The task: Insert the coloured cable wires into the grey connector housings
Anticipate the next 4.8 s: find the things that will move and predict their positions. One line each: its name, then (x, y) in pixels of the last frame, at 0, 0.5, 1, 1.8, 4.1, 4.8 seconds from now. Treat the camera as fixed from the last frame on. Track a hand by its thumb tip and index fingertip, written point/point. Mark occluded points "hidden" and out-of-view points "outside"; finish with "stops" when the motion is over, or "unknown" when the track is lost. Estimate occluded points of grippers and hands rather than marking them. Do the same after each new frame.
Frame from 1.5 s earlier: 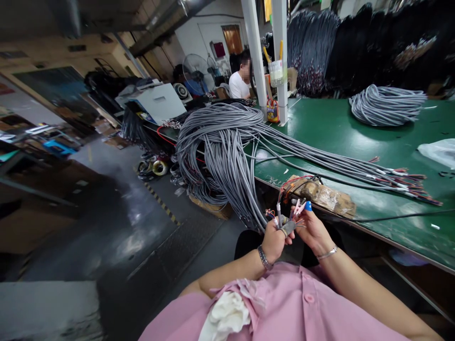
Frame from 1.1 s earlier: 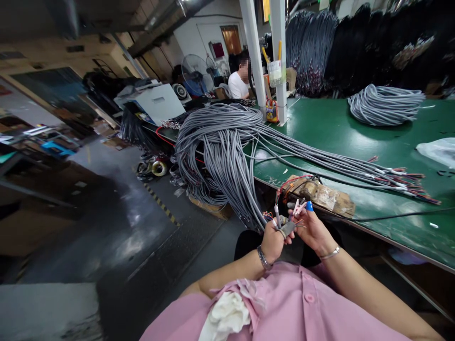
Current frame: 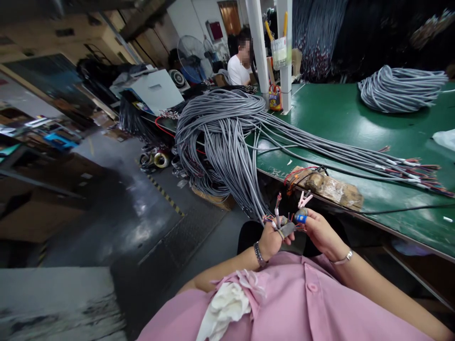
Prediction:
grey connector housing: (287, 229) (285, 227) (293, 217) (295, 231) (294, 218) (293, 221)
grey cable with coloured wire ends: (277, 216) (273, 214) (283, 206) (293, 220) (282, 201) (280, 204)
left hand: (295, 224)/(293, 235) (291, 220)/(291, 230) (299, 210)/(298, 220) (302, 228)/(298, 232) (301, 213)/(301, 224) (301, 216)/(300, 227)
right hand: (298, 218)/(300, 221) (299, 213)/(299, 216) (313, 193)/(300, 200) (299, 220)/(298, 223) unknown

